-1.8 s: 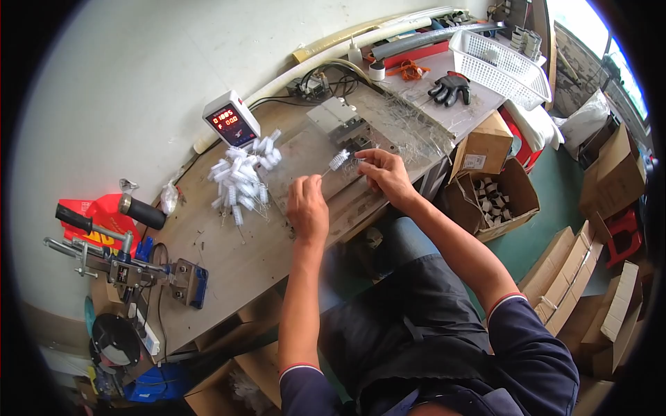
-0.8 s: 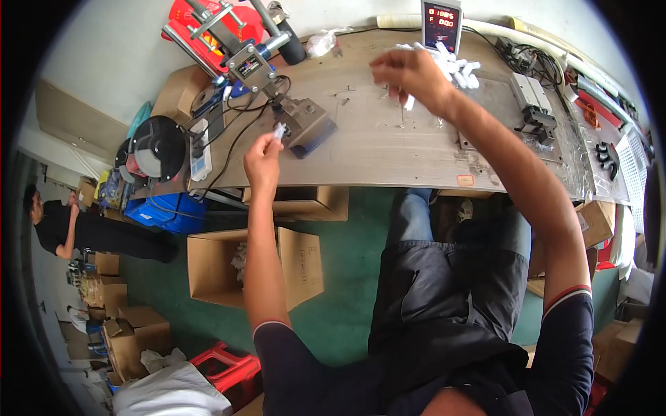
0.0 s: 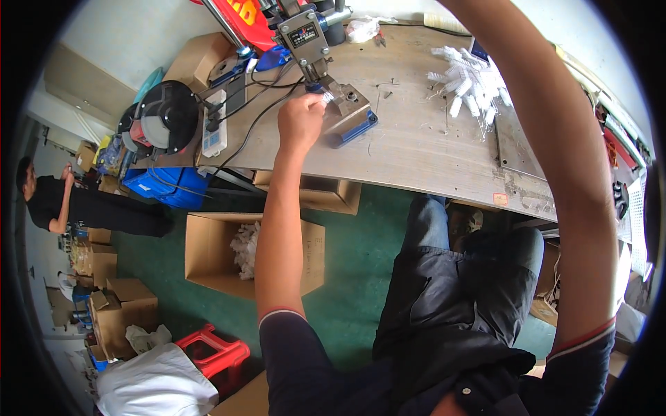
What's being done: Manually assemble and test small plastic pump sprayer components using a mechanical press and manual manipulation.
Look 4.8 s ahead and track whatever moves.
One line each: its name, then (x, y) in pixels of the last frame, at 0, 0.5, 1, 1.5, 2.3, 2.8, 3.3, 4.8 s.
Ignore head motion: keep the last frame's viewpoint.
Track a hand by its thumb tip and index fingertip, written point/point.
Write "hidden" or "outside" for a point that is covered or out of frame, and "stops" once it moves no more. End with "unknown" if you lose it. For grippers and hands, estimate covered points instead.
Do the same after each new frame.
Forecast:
press lever with black grip: hidden (413, 86) (418, 49) (398, 82) (396, 82) (414, 63) outside outside
small white brush on wire stem: (326, 99) (332, 98) (327, 98) (328, 98) (336, 88) (342, 83) (246, 191) hidden
left hand: (324, 102)/(325, 98) (323, 102)/(323, 99) (323, 101)/(327, 105) (323, 101)/(326, 103) (335, 96)/(334, 96) (340, 89)/(338, 91) (243, 198)/(246, 196) (464, 111)/(450, 110)

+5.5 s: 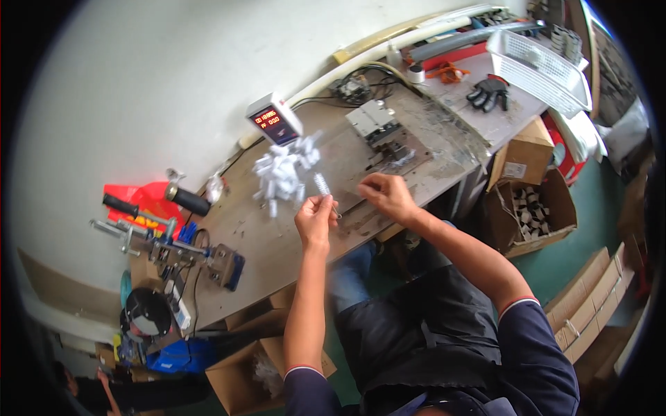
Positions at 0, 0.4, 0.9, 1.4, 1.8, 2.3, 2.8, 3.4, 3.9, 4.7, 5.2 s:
small white brush on wire stem: (322, 185) (371, 174) (395, 161) (395, 156) (396, 154) (398, 154) (392, 154) (380, 159) (350, 194) (215, 265) (215, 260)
left hand: (327, 196)/(327, 199) (376, 189)/(373, 192) (346, 167)/(346, 164) (342, 161)/(341, 158) (344, 159)/(344, 158) (344, 160)/(344, 159) (359, 165)/(356, 164) (359, 177)/(356, 177) (344, 205)/(342, 201) (213, 271)/(213, 265) (213, 268)/(214, 261)
right hand: (361, 190)/(362, 187) (376, 186)/(377, 189) (402, 173)/(406, 172) (403, 167)/(408, 167) (403, 166)/(409, 165) (403, 164)/(408, 165) (399, 160)/(404, 163) (400, 162)/(400, 160) (355, 190)/(355, 188) (174, 202)/(182, 194) (98, 198)/(117, 194)

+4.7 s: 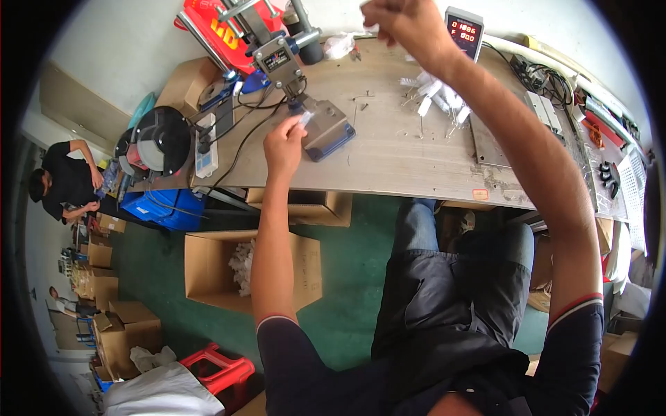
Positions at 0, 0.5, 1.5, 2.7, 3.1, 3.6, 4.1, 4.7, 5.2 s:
press lever with black grip: hidden hidden (362, 101) outside stops
small white brush on wire stem: (305, 119) (311, 113) (308, 114) (248, 237) hidden hidden hidden hidden hidden
small white brush on wire stem: hidden hidden hidden hidden hidden hidden (497, 141) (546, 158) (545, 154)
left hand: (300, 124)/(301, 116) (304, 120)/(307, 113) (308, 116)/(309, 112) (246, 242)/(236, 239) (375, 169)/(377, 161) (433, 130)/(425, 129) (489, 161)/(487, 166) (516, 136)/(513, 139) (503, 121)/(501, 121)
right hand: (372, 8)/(373, 12) outside (376, 119)/(358, 115) (535, 167)/(533, 161) (538, 172)/(537, 166) (537, 171)/(536, 165) (526, 171)/(523, 170) (547, 172)/(543, 175) (546, 167)/(545, 171)

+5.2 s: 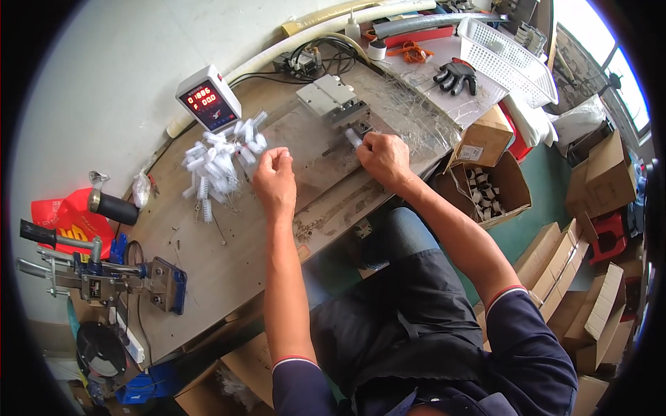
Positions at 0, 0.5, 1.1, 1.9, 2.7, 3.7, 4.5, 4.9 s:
small white brush on wire stem: (353, 137) (353, 137) (349, 134) (348, 147) (342, 162) (235, 155) (227, 164) (227, 159)
small white brush on wire stem: hidden hidden hidden hidden hidden hidden (285, 139) (332, 151)
left hand: (285, 152)/(286, 152) (287, 154)/(286, 153) (323, 151)/(318, 149) (321, 164)/(318, 165) (337, 166)/(335, 159) (239, 162)/(232, 160) (230, 164)/(224, 163) (232, 165)/(225, 161)
right hand: (362, 150)/(367, 152) (362, 149)/(367, 152) (360, 142)/(365, 147) (361, 138)/(357, 143) (350, 157)/(348, 152) (269, 127)/(254, 126) (298, 135)/(300, 134) (349, 162)/(355, 162)

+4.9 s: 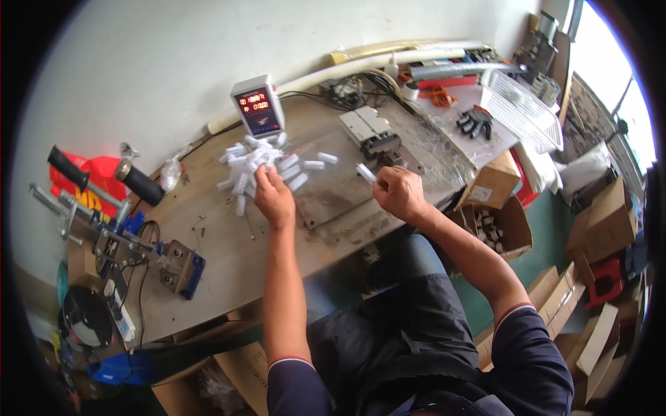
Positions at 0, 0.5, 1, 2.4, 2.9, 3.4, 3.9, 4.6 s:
press lever with black grip: (68, 168) (68, 168) (68, 168) (68, 168) (68, 168) (68, 168) (92, 197) (141, 242)
small white brush on wire stem: (268, 162) (272, 165) (274, 166) (345, 199) (349, 212) (163, 300) (158, 276) (160, 266)
small white brush on wire stem: (365, 173) (385, 166) (384, 165) (372, 171) (350, 192) (168, 285) (165, 266) (169, 258)
left hand: (272, 168)/(265, 164) (276, 171)/(268, 162) (277, 172)/(270, 162) (345, 185)/(347, 180) (336, 209)/(340, 198) (169, 294)/(170, 287) (165, 272)/(165, 263) (166, 271)/(172, 278)
right hand: (378, 184)/(383, 185) (391, 177)/(396, 180) (391, 176)/(396, 177) (387, 168)/(384, 166) (356, 192)/(351, 184) (229, 208)/(223, 201) (108, 178)/(115, 158) (159, 251)/(152, 247)

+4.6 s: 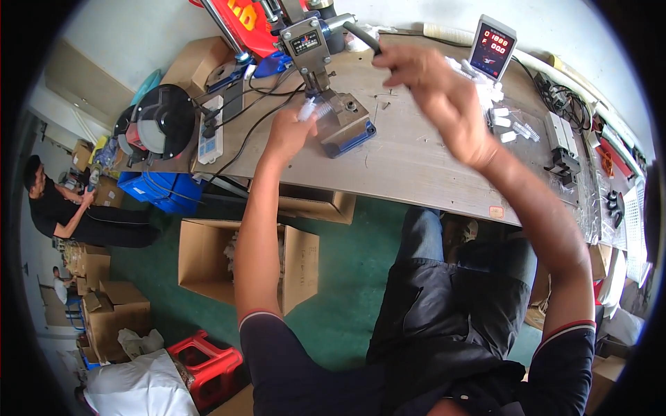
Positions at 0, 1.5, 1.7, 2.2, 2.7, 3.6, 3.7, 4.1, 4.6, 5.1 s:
press lever with black grip: (398, 62) outside stops
small white brush on wire stem: (306, 110) (267, 205) (247, 249) hidden hidden hidden hidden hidden hidden hidden
small white brush on wire stem: (323, 109) (267, 195) (254, 243) hidden hidden hidden hidden hidden hidden hidden
small white brush on wire stem: hidden hidden hidden hidden hidden (520, 170) (523, 180) (550, 180) (551, 174) (556, 173)
left hand: (310, 119)/(311, 130) (275, 205)/(269, 194) (258, 247)/(260, 247) (252, 259)/(245, 255) (431, 152)/(437, 145) (512, 163)/(522, 162) (519, 173)/(529, 173) (537, 156)/(547, 150) (522, 141)/(526, 135) (524, 143)/(527, 137)
right hand: (410, 88)/(389, 78) (448, 75)/(443, 34) (484, 127)/(480, 104) (504, 176)/(500, 163) (512, 179)/(512, 170) (527, 181)/(527, 179) (524, 188)/(525, 188) (549, 196)/(548, 199) (550, 188)/(549, 191) (553, 183)/(551, 187)

